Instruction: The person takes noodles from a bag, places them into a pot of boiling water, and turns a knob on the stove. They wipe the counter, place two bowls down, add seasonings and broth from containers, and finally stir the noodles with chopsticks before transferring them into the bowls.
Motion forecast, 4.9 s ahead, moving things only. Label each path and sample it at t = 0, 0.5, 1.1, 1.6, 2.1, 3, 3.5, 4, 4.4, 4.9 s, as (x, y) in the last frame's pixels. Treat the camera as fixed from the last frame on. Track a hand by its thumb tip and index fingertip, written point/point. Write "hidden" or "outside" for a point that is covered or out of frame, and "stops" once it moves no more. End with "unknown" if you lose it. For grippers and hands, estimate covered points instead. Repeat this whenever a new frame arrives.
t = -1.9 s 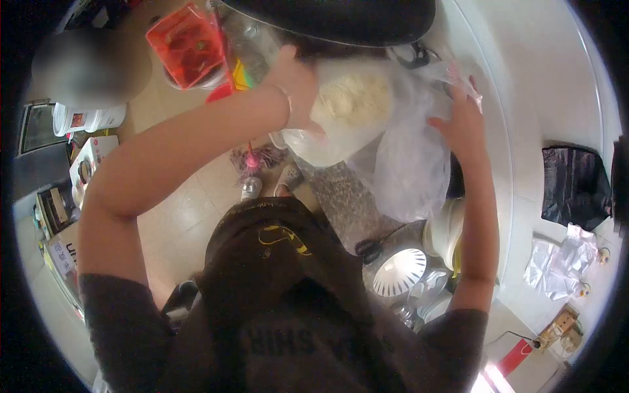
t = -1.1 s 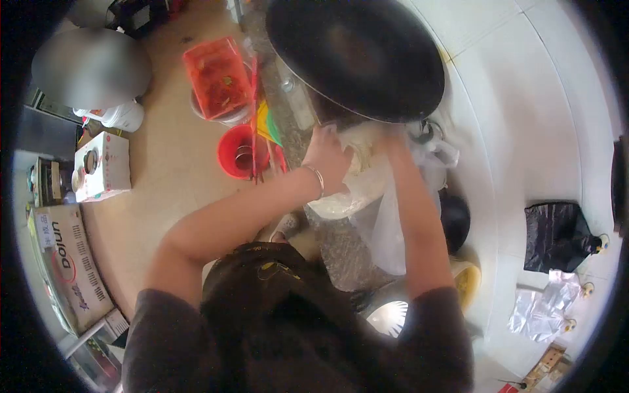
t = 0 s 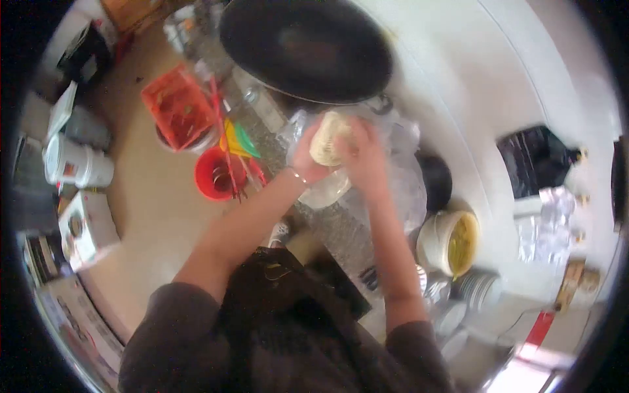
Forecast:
bundle of noodles: (330, 140) (292, 313) outside outside outside hidden hidden hidden hidden hidden
left hand: (316, 119)/(341, 118) (291, 299)/(314, 301) outside outside outside outside outside (278, 385)/(284, 379) (275, 369)/(279, 363) (232, 365)/(236, 358)
right hand: (340, 142)/(356, 122) (252, 348)/(265, 343) outside outside outside outside outside outside outside outside

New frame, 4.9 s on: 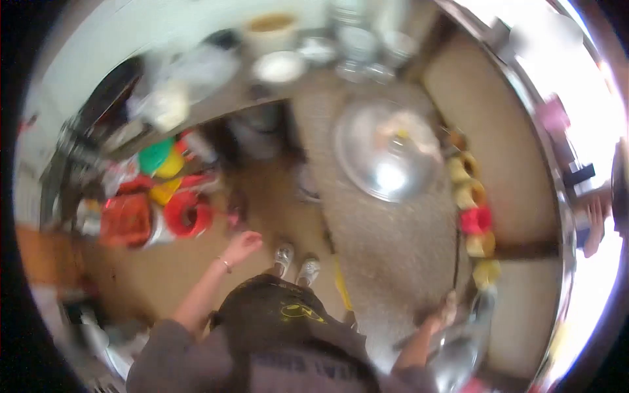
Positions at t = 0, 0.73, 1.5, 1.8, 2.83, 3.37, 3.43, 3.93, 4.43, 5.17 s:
beige wiping cloth: (449, 309) hidden hidden hidden hidden hidden hidden hidden hidden (439, 323)
left hand: (259, 244)/(259, 238) (150, 342)/(152, 341) (109, 329)/(113, 328) (98, 295)/(103, 297) (99, 278)/(103, 282) (100, 280)/(103, 283) (100, 280)/(103, 284) (98, 277)/(100, 278) (92, 273)/(94, 271) (134, 290)/(135, 292)
right hand: (436, 310)/(442, 304) (186, 261)/(187, 249) (94, 248)/(94, 238) (111, 230)/(111, 227) (119, 203)/(123, 208) (116, 203)/(122, 207) (116, 204)/(121, 207) (117, 228)/(121, 225) (99, 259)/(100, 260) (167, 371)/(169, 370)

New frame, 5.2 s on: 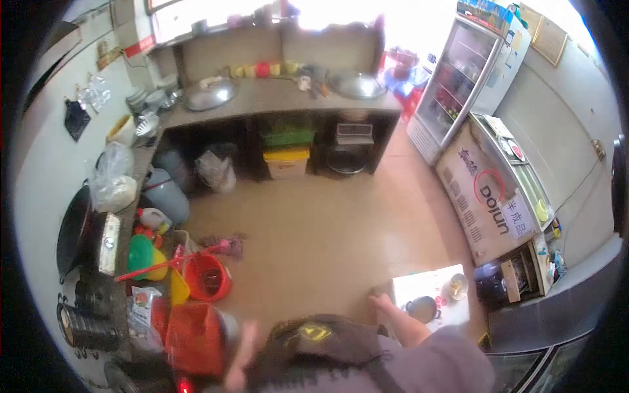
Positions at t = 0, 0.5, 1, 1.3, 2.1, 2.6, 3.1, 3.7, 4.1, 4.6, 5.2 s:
left hand: (255, 324)/(258, 324) (281, 245)/(278, 248) (322, 164)/(322, 170) (350, 157)/(350, 162) (412, 114)/(414, 121) (430, 105)/(430, 110) (422, 86)/(420, 90) (419, 87)/(416, 89) (431, 98)/(429, 99) (436, 113)/(436, 115) (391, 128)/(387, 132)
right hand: (370, 297)/(371, 299) (381, 263)/(381, 267) (395, 190)/(394, 192) (402, 146)/(401, 149) (435, 164)/(434, 165) (432, 108)/(429, 111) (431, 71)/(428, 71) (417, 86)/(415, 92) (425, 96)/(425, 102) (424, 118)/(421, 123) (348, 103)/(339, 105)

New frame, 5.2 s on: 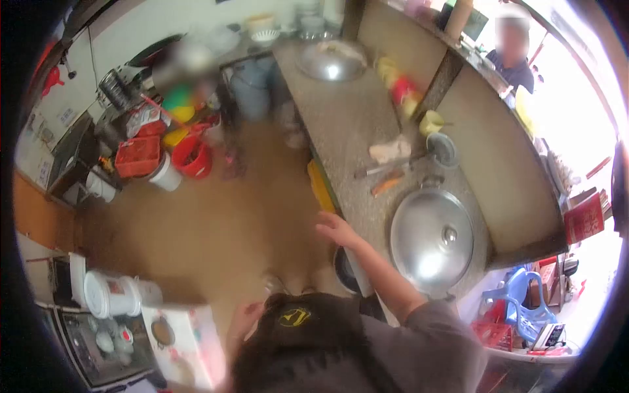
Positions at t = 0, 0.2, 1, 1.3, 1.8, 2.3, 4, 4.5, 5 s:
beige wiping cloth: (390, 150) (390, 150) (398, 133) (388, 117) (335, 117) (367, 152) (361, 157) stops
left hand: (263, 308)/(263, 303) (240, 272)/(242, 269) (249, 136)/(250, 136) (274, 102)/(275, 103) (294, 91)/(297, 92) (296, 82)/(299, 85) unknown
right hand: (318, 228)/(319, 214) (352, 176)/(361, 170) (386, 126)/(393, 124) (370, 107)/(377, 106) (320, 124)/(323, 119) (358, 155)/(363, 158) unknown

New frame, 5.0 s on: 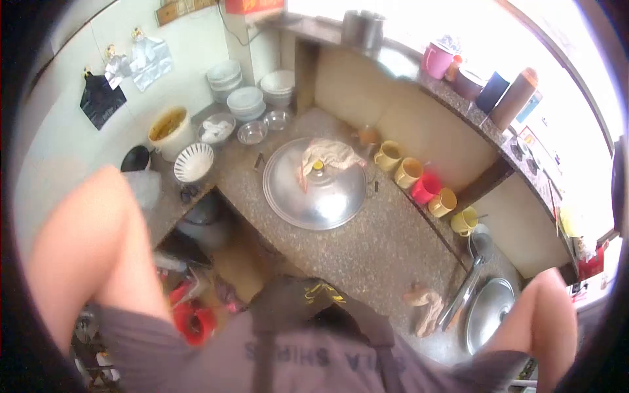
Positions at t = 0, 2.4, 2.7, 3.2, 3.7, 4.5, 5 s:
pale blue-white bowl: (224, 73) (216, 66) (228, 95) (334, 251) (362, 285) (355, 272) (355, 273)

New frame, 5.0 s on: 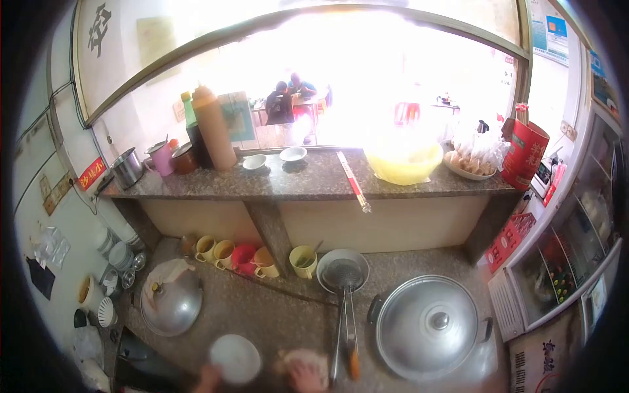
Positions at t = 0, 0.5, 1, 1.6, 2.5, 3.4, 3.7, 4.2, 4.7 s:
beige wiping cloth: (303, 367) (302, 364) (304, 368) (310, 363) (313, 379) stops
pale blue-white bowl: (235, 359) (235, 358) (235, 357) (237, 344) (288, 345) stops
cream white bowl: hidden hidden hidden (230, 373) (236, 349) (232, 338) stops
yellow mug of green seasoning: (303, 261) (303, 261) (303, 261) (303, 261) (303, 261) (301, 262) (276, 283) (226, 316) (241, 329)
small metal spoon: (313, 251) (313, 251) (313, 251) (313, 251) (313, 251) (313, 251) (277, 278) (236, 331) (249, 344)
left hand: (220, 365)/(213, 366) (220, 363)/(214, 363) (223, 368)/(215, 368) (215, 354)/(220, 359) (226, 365)/(225, 363) (310, 273)/(314, 274) (267, 306)/(270, 307) (212, 337)/(213, 335) (222, 347)/(223, 344)
right hand: (290, 378)/(290, 365) (289, 378)/(289, 365) (290, 376)/(290, 364) (305, 377)/(307, 367) (303, 360)/(303, 363) outside (287, 362)/(312, 352) (242, 340)/(241, 334) (260, 357)/(258, 350)

